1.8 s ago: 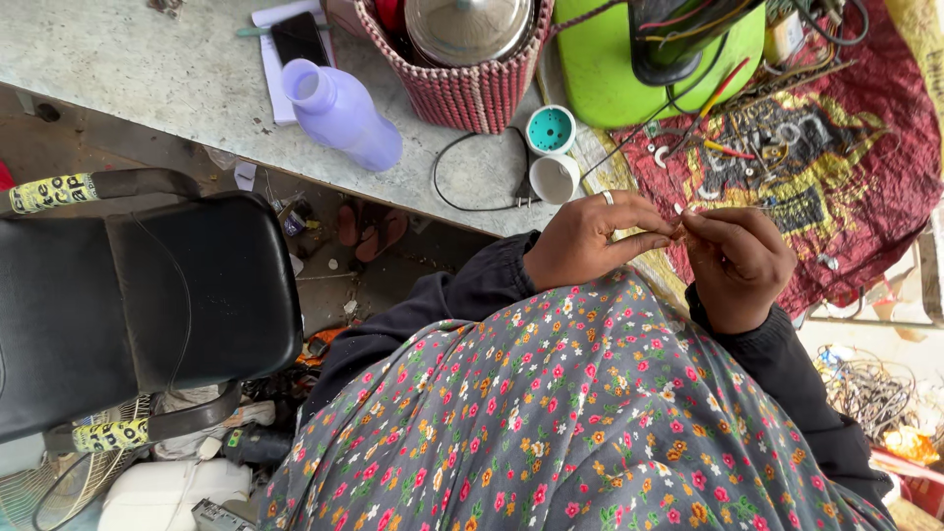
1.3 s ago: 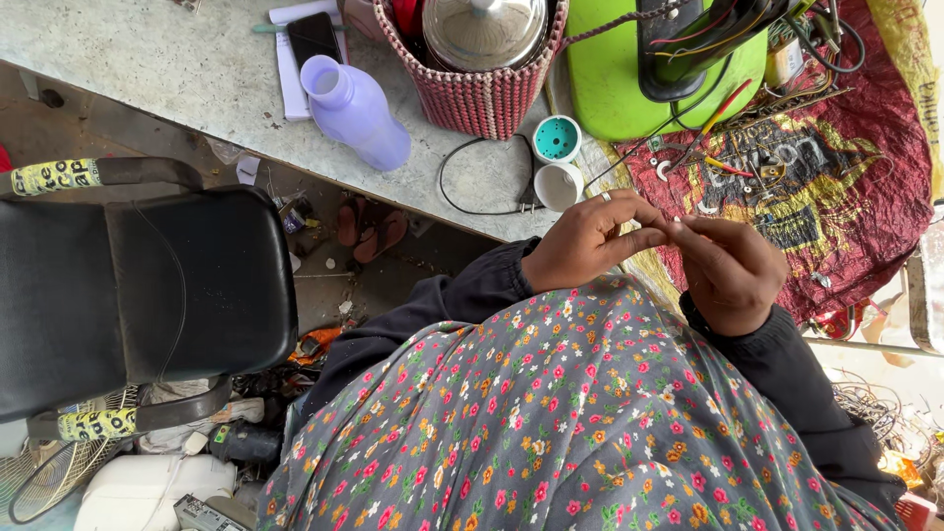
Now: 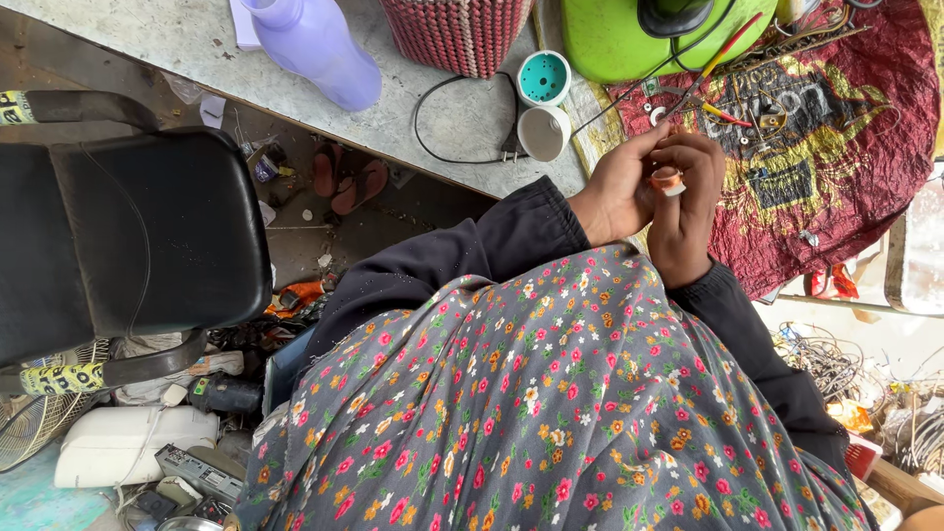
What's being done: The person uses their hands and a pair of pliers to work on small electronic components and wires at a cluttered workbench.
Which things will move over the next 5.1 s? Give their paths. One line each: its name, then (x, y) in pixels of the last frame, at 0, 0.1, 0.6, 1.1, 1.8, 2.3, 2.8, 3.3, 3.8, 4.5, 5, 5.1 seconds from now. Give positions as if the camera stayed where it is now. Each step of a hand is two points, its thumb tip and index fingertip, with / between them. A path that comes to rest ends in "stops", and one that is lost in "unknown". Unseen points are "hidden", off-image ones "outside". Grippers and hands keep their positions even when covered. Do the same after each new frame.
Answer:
small copper wire coil on white plastic ring: (667, 180) (716, 189) (679, 185) (665, 170) (741, 164) (721, 165) (711, 166) (703, 160) (700, 176) (682, 160) (698, 177) (697, 178)
left hand: (661, 120)/(672, 136) (670, 130)/(689, 141) (678, 141)/(685, 157) (670, 160)/(690, 172) (663, 165)/(685, 139) (704, 183)/(707, 166) (693, 186)/(691, 178) (689, 177)/(692, 164) (685, 189)/(692, 183) (672, 162)/(680, 163) (684, 188)/(688, 174) (681, 189)/(683, 180)
right hand: (664, 176)/(662, 160) (701, 170)/(699, 149) (683, 173)/(681, 158) (678, 164)/(671, 143) (743, 166)/(762, 150) (728, 172)/(729, 162) (714, 174)/(718, 183) (736, 182)/(731, 173) (717, 186)/(713, 182) (678, 199)/(696, 180) (700, 183)/(710, 182) (699, 186)/(709, 193)

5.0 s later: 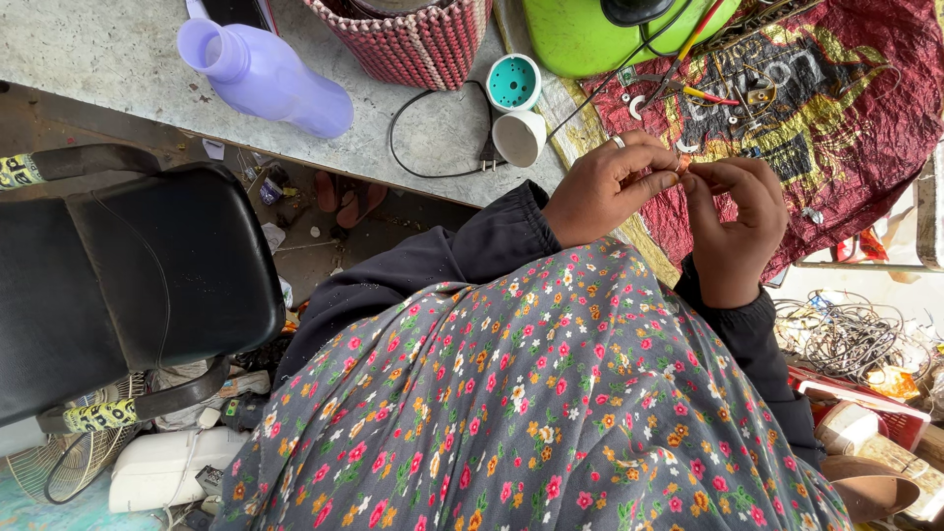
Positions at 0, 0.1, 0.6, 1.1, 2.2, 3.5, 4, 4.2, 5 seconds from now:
small copper wire coil on white plastic ring: (683, 168) (683, 169) (685, 174) (675, 195) (665, 169) (745, 218) (746, 239) (740, 244) (758, 254)
left hand: (670, 181)/(673, 166) (668, 182)/(670, 171) (671, 177)/(685, 174) (670, 194)/(659, 192) (655, 176)/(668, 175) (728, 225)/(729, 214) (733, 247)/(737, 231) (724, 259)/(724, 238) (755, 278)/(752, 259)
right hand: (686, 174)/(696, 172) (685, 177)/(696, 184) (677, 196)/(698, 184) (676, 198)/(685, 197) (645, 222)/(675, 177) (746, 230)/(759, 215) (759, 262)/(775, 237) (736, 275)/(755, 255) (767, 248)/(766, 282)

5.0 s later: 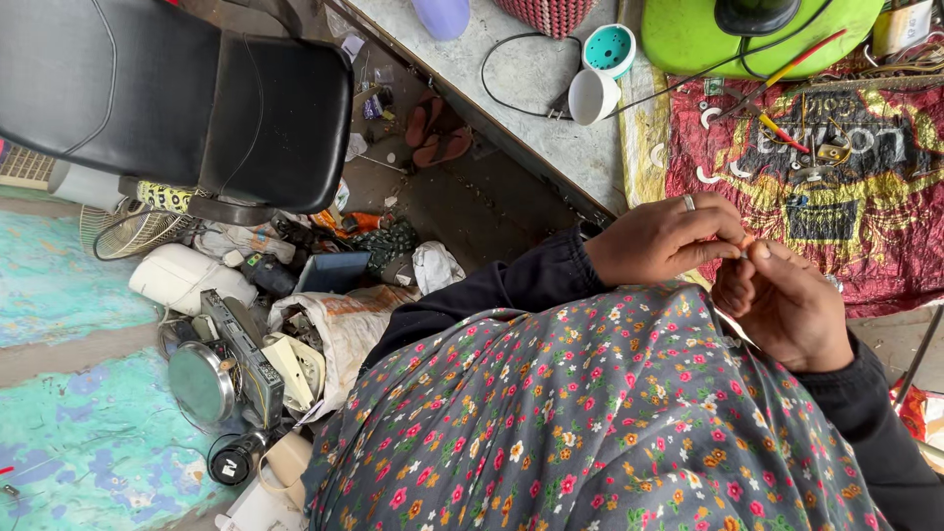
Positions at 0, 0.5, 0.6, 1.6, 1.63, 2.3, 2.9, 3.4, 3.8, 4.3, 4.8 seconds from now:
small copper wire coil on white plastic ring: (748, 243) (728, 239) (739, 243) (741, 227) (742, 227) (728, 238) (724, 225) (707, 225) (707, 219) (652, 210) (638, 227)
left hand: (733, 257)/(737, 240) (713, 243)/(725, 241) (724, 254)/(729, 248) (726, 243)/(731, 230) (726, 244)/(730, 232) (716, 249)/(713, 238) (710, 237)/(717, 227) (698, 224)/(697, 229) (692, 237)/(695, 221) (633, 226)/(638, 217) (619, 242)/(624, 229)
right hand: (763, 248)/(749, 278) (732, 255)/(734, 245) (742, 261)/(754, 253) (744, 244)/(756, 242) (746, 243)/(756, 241) (748, 235)/(762, 232) (815, 213)/(834, 186) (707, 250)/(731, 226) (713, 234)/(709, 228) (668, 232)/(666, 222) (662, 236)/(649, 228)

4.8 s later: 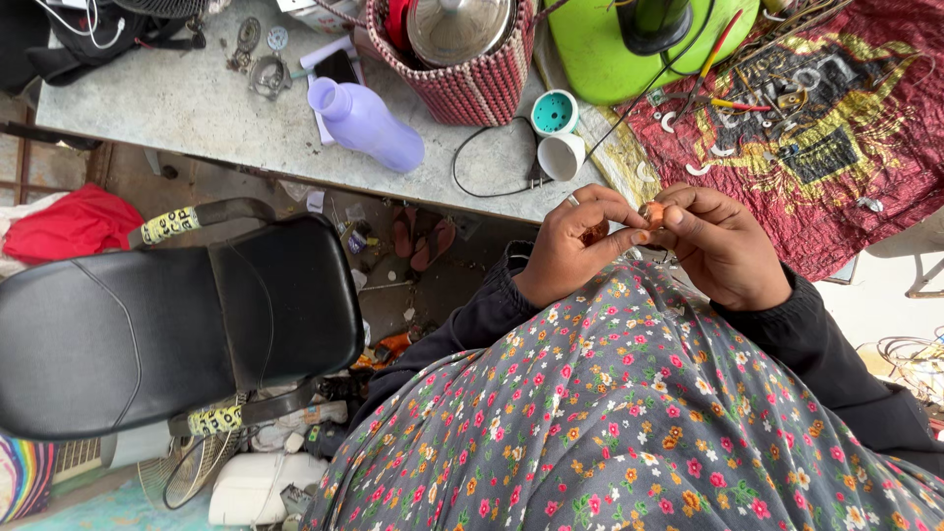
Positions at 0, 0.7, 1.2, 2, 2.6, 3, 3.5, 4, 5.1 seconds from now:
small copper wire coil on white plastic ring: (652, 215) (686, 220) (680, 221) (685, 211) (685, 223) (702, 215) (724, 205) (737, 199) (722, 197)
left hand: (642, 237)/(640, 223) (686, 241)/(679, 223) (688, 243)/(676, 233) (679, 243)/(685, 200) (689, 246)/(707, 209) (704, 232)/(720, 192) (722, 221)/(739, 189) (735, 214)/(755, 184) (720, 228)/(729, 187)
right hand: (678, 213)/(662, 211) (699, 232)/(692, 226) (692, 242)/(685, 218) (687, 235)/(679, 215) (693, 234)/(693, 223) (710, 231)/(702, 213) (731, 214)/(735, 211) (738, 207)/(746, 206) (733, 206)/(734, 200)

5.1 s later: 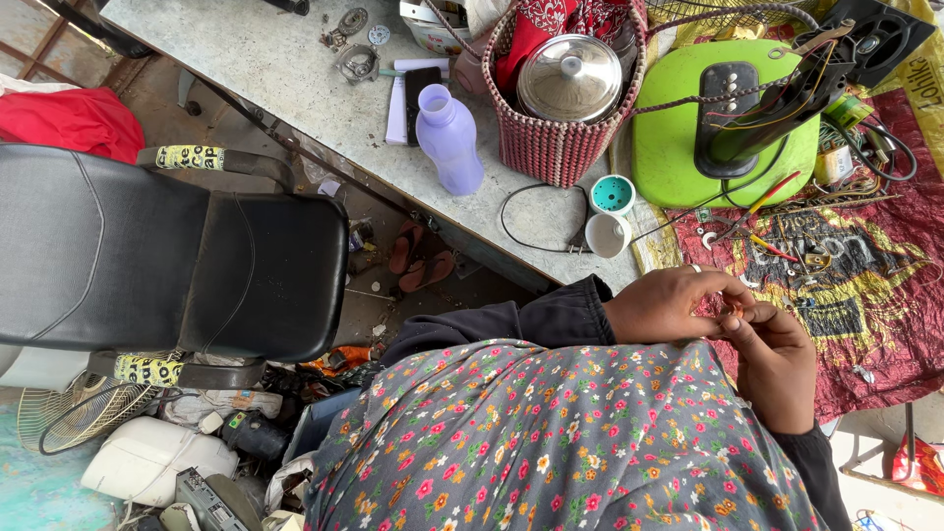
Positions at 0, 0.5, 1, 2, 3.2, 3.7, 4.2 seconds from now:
small copper wire coil on white plastic ring: (733, 310) (738, 317) (744, 308) (736, 320) (732, 342) (743, 339) (755, 344)
left hand: (730, 334)/(745, 302) (729, 338)/(741, 306) (733, 326)/(732, 309) (723, 324)/(732, 319) (721, 339)/(731, 333) (726, 344)/(732, 332) (744, 352)/(739, 348)
right hand: (736, 321)/(738, 317) (746, 322)/(738, 322) (756, 321)/(746, 316) (744, 329)/(745, 312) (739, 342)/(745, 336) (741, 351)/(743, 348) (760, 354)/(771, 354)

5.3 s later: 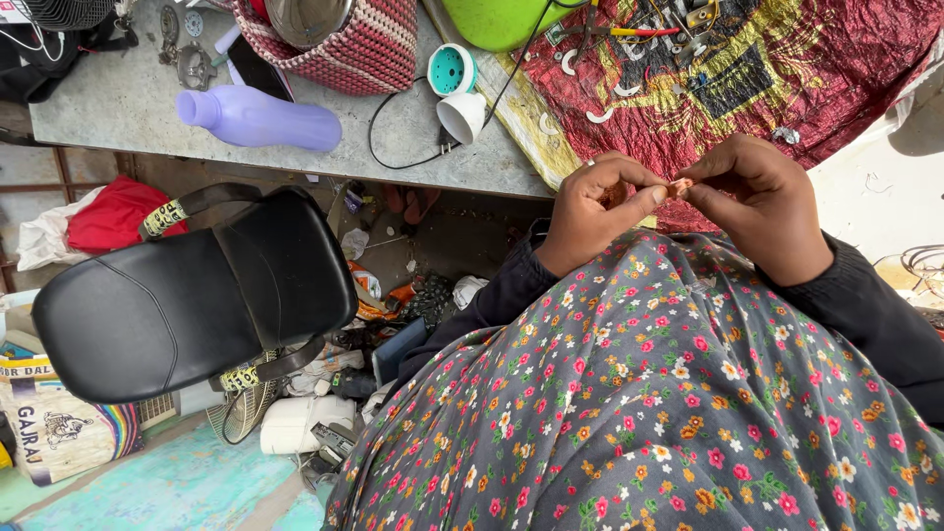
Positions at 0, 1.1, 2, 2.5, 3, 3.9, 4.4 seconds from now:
small copper wire coil on white plastic ring: (679, 189) (680, 184) (673, 178) (669, 175) (672, 181) (671, 177) (662, 174)
left hand: (655, 195)/(656, 190) (653, 191)/(659, 185) (654, 186)/(658, 180) (657, 194)/(654, 188) (662, 194)/(659, 188) (642, 182)/(648, 175) (642, 178)/(653, 168)

